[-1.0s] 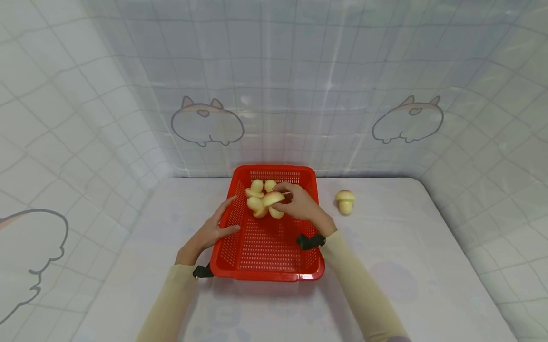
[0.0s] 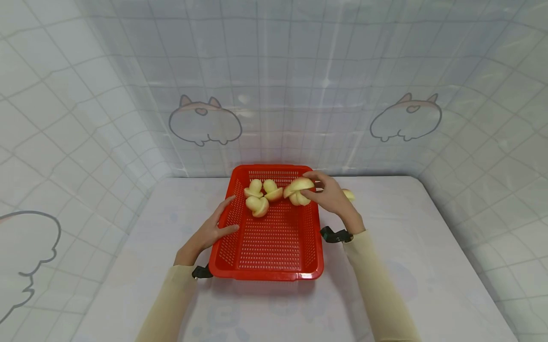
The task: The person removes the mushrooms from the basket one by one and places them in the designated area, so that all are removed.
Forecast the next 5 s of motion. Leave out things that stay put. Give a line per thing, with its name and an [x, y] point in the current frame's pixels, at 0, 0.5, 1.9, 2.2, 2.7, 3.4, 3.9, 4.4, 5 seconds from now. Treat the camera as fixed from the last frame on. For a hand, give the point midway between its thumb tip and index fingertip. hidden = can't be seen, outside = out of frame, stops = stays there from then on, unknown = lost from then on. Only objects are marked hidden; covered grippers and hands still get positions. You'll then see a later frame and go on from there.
pale yellow toy mushroom: [303, 190] [322, 185] [350, 186] [355, 186] [361, 189] [367, 196] [368, 201] stops
right hand: [295, 185] [314, 180] [345, 182] [350, 183] [356, 186] [362, 192] stops

